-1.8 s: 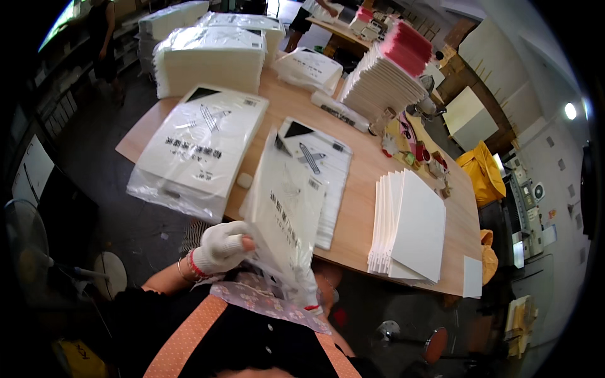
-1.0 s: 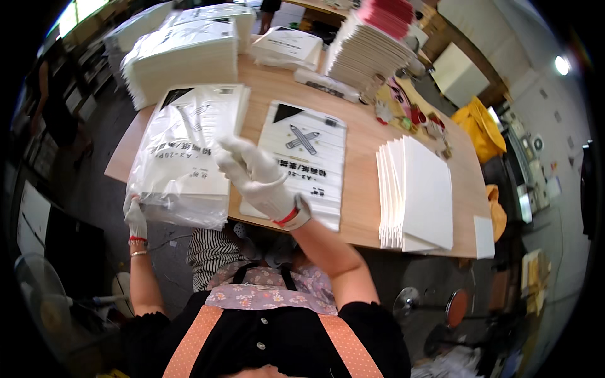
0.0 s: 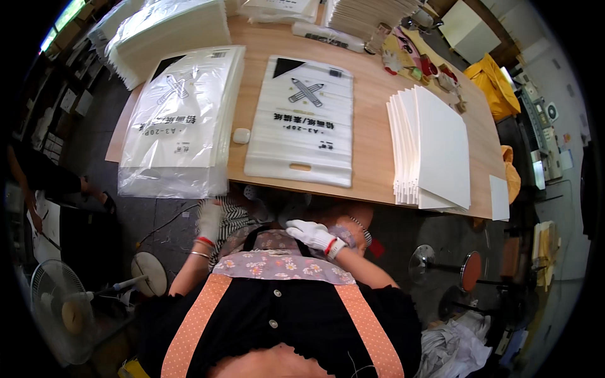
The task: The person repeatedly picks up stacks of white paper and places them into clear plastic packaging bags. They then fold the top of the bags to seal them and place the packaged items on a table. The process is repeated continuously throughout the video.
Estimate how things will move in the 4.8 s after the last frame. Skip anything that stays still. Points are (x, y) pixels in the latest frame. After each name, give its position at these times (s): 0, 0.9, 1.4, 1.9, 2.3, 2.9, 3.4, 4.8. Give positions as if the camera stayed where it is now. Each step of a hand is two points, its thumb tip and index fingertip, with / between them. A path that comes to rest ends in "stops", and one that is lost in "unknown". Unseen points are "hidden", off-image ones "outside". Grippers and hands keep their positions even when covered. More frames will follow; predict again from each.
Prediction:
clear printed plastic bag: (302, 120) (311, 114) (319, 113) (312, 116) (312, 116) (312, 116) (304, 127) (306, 158)
stack of white paper: (441, 146) (441, 146) (441, 146) (449, 154) (425, 177) (391, 174) (351, 160) (308, 154)
left hand: (216, 207)/(219, 204) (283, 103)/(289, 108) (310, 102)/(316, 90) (328, 176)/(335, 171) (382, 188)/(385, 192) (338, 205)/(350, 180) (335, 107)/(342, 97) (249, 213)/(252, 208)
right hand: (289, 231)/(289, 223) (319, 144)/(324, 136) (301, 150)/(305, 141) (429, 175)/(438, 164) (399, 208)/(401, 202) (368, 208)/(371, 198) (376, 215)/(375, 206) (346, 232)/(349, 217)

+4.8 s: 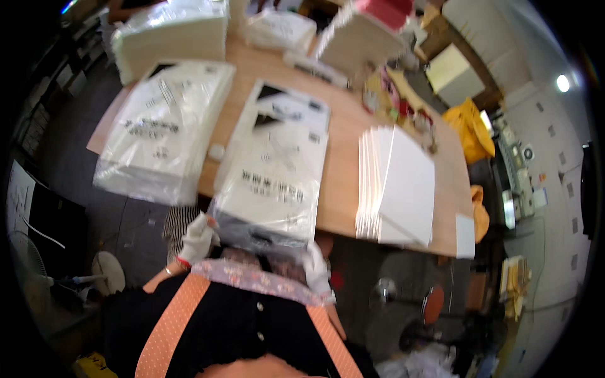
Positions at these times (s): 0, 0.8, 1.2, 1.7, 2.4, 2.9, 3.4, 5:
clear printed plastic bag: (272, 184) (165, 125) stops
stack of white paper: (274, 180) (166, 119) stops
clear printed plastic bag: (293, 106) (293, 106) (293, 106) (277, 148) (283, 148) (278, 146) stops
stack of white paper: (408, 186) (408, 186) (408, 186) (408, 186) (408, 186) (412, 189) (389, 208) (328, 204)
left hand: (212, 230)/(216, 225) (105, 175)/(106, 171) (251, 206)/(251, 202) (271, 176)/(269, 176) (289, 128)/(295, 118) (267, 186)/(272, 175) (333, 218)/(337, 221) (259, 239)/(268, 230)
right hand: (305, 259)/(309, 244) (194, 198)/(191, 198) (291, 254)/(289, 252) (275, 209)/(270, 207) (271, 161)/(281, 146) (382, 210)/(399, 197) (345, 236)/(348, 232) (328, 239)/(324, 234)

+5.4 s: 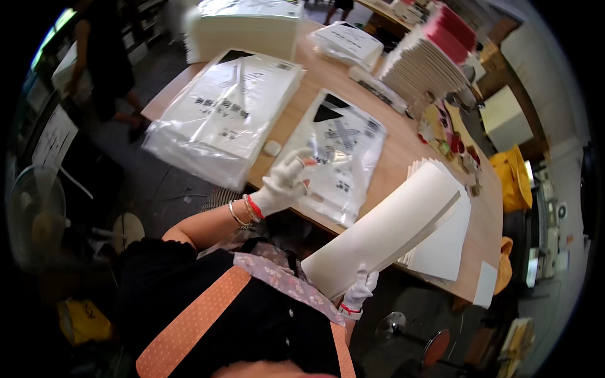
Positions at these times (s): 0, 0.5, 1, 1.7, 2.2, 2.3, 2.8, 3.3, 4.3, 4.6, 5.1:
clear printed plastic bag: (336, 156) (338, 154) (337, 166) (327, 185) (334, 177) (328, 180) (317, 214) (319, 199) (232, 106) stops
stack of white paper: (383, 230) (374, 220) (325, 208) (312, 211) (323, 197) (317, 204) (315, 220) (323, 195) (238, 99) stops
clear printed plastic bag: hidden hidden hidden (367, 110) (367, 110) (367, 110) (367, 110) (367, 110) (367, 110) (337, 155) (345, 154)
left hand: (310, 180)/(317, 158) (366, 148)/(370, 145) (332, 217)/(342, 212) (275, 194)/(272, 198) (281, 196)/(274, 193) (279, 196)/(273, 193) (254, 228)/(250, 228) (256, 221)/(264, 219) (233, 203)/(234, 202) (314, 195)/(313, 189) (331, 172)/(330, 176)
right hand: (368, 266)/(366, 260) (355, 272)/(361, 265) (358, 218)/(376, 217) (337, 258)/(350, 243) (332, 224)/(344, 201) (328, 239)/(344, 220) (333, 269)/(347, 253) (333, 281)/(332, 272) (297, 243)/(294, 241) (312, 256)/(308, 252) (337, 182)/(334, 181)

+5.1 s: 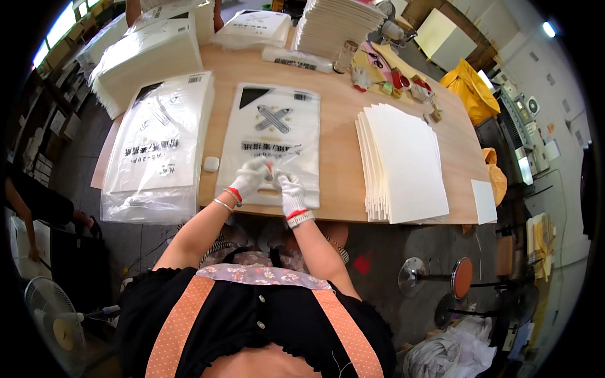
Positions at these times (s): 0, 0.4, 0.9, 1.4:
left hand: (268, 166)/(270, 170) (276, 140)/(278, 135) (250, 162)/(244, 138) (284, 243)/(285, 238)
right hand: (279, 172)/(276, 173) (271, 172)/(276, 164) (358, 213)/(368, 196) (391, 218)/(405, 200)

